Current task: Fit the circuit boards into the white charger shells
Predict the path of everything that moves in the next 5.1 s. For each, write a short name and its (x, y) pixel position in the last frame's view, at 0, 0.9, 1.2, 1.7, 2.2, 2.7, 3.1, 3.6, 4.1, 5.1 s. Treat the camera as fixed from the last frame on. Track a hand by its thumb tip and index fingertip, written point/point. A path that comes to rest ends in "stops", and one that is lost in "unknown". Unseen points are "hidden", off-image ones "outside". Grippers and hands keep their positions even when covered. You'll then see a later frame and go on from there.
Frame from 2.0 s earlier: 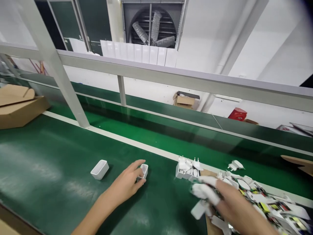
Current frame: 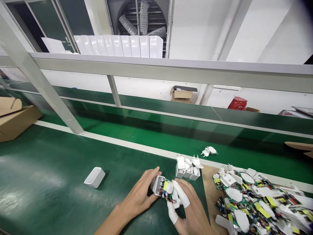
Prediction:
white charger shell: (157, 185) (157, 187) (158, 187) (159, 188) (157, 184) (158, 186) (158, 186) (159, 187) (159, 187) (171, 196)
circuit board with white plug: (167, 188) (165, 188) (165, 188) (165, 189) (166, 186) (166, 187) (165, 188) (166, 187) (166, 188) (167, 199)
circuit board with white plug: (210, 151) (210, 151) (210, 151) (210, 151) (210, 151) (210, 151) (210, 151) (210, 151) (210, 151) (151, 137)
left hand: (156, 190)/(159, 168) (158, 192)/(160, 169) (159, 193)/(161, 170) (160, 195)/(162, 171) (157, 189)/(159, 168) (158, 191)/(160, 169) (157, 191)/(160, 170) (160, 192)/(161, 170) (161, 194)/(161, 170) (152, 136)/(150, 136)

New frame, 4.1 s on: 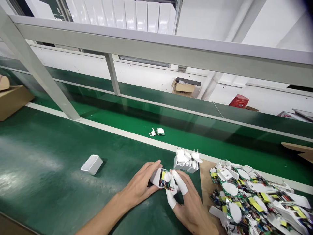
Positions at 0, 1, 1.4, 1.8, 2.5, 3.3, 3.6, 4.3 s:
white charger shell: (157, 178) (169, 187) (164, 189) (162, 186) (165, 182) (166, 179) (168, 178) (163, 178)
circuit board with white plug: (165, 179) (165, 189) (160, 184) (163, 178) (162, 180) (165, 173) (163, 175) (166, 171)
circuit board with white plug: (158, 132) (150, 128) (132, 169) stops
left hand: (159, 184)/(160, 161) (152, 127)/(150, 127) (147, 166)/(148, 149) (159, 175)/(165, 177) (163, 209)/(155, 161) (162, 186)/(155, 157) (165, 194)/(155, 158) (165, 192)/(157, 158)
right hand: (174, 189)/(172, 172) (169, 192)/(170, 176) (171, 193)/(166, 183) (168, 197)/(162, 185) (174, 194)/(164, 182) (176, 191)/(166, 181) (176, 190)/(167, 179) (171, 183)/(167, 172)

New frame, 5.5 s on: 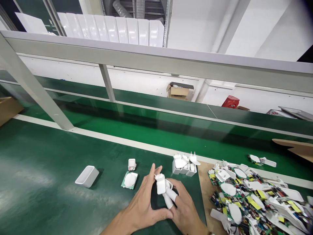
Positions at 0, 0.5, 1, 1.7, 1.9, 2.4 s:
white charger shell: (165, 188) (161, 189) (161, 194) (162, 175) (170, 165) (161, 159)
circuit board with white plug: (161, 184) (169, 175) (168, 171) (167, 167) (169, 158) (160, 151)
batch of white chargers: (185, 164) (185, 164) (185, 164) (185, 164) (185, 164) (170, 163)
left hand: (171, 217)/(152, 166) (164, 198)/(154, 168) (171, 213)/(156, 174) (161, 178)/(155, 157) (169, 170)/(164, 153) (174, 172)/(150, 144)
right hand: (172, 197)/(164, 187) (169, 190)/(164, 180) (167, 192)/(160, 187) (192, 176)/(196, 165) (196, 174)/(203, 163) (179, 182)/(182, 165)

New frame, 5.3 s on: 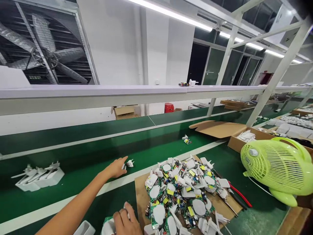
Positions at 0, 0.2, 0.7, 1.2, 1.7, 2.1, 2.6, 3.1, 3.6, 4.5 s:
white charger shell: (85, 229) (85, 229) (85, 229) outside outside outside outside outside stops
circuit board with white plug: (109, 227) (108, 233) (114, 226) outside (110, 217) outside outside outside outside outside
circuit board with white plug: (127, 164) (138, 160) hidden hidden hidden hidden hidden hidden hidden hidden
left hand: (130, 170)/(129, 157) (137, 163)/(137, 154) (153, 185)/(153, 167) outside/(78, 217) outside/(83, 226) outside/(65, 225) outside/(73, 221) outside/(77, 219) outside/(77, 219) outside/(77, 220)
right hand: (108, 234)/(113, 217) outside/(114, 223) outside/(120, 224) outside/(110, 221) (110, 226)/(112, 208) outside/(92, 230) outside/(90, 221) outside/(93, 217) outside/(94, 217) outside/(98, 219)

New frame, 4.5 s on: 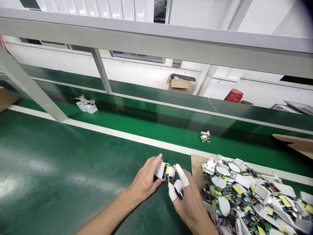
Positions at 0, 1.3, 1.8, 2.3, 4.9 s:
white charger shell: (161, 170) (161, 170) (160, 170) (160, 171) (166, 174)
circuit board with white plug: (169, 173) (167, 173) (167, 173) (168, 173) (164, 164)
right hand: (175, 185)/(177, 166) (173, 183)/(175, 167) (174, 183)/(174, 167) (175, 183)/(176, 166) (164, 182)/(161, 172)

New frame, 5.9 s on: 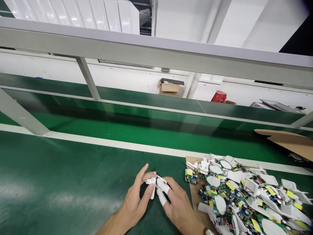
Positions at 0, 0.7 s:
white charger shell: (156, 186) (155, 194)
left hand: (149, 185)/(147, 166) (162, 205)/(149, 174)

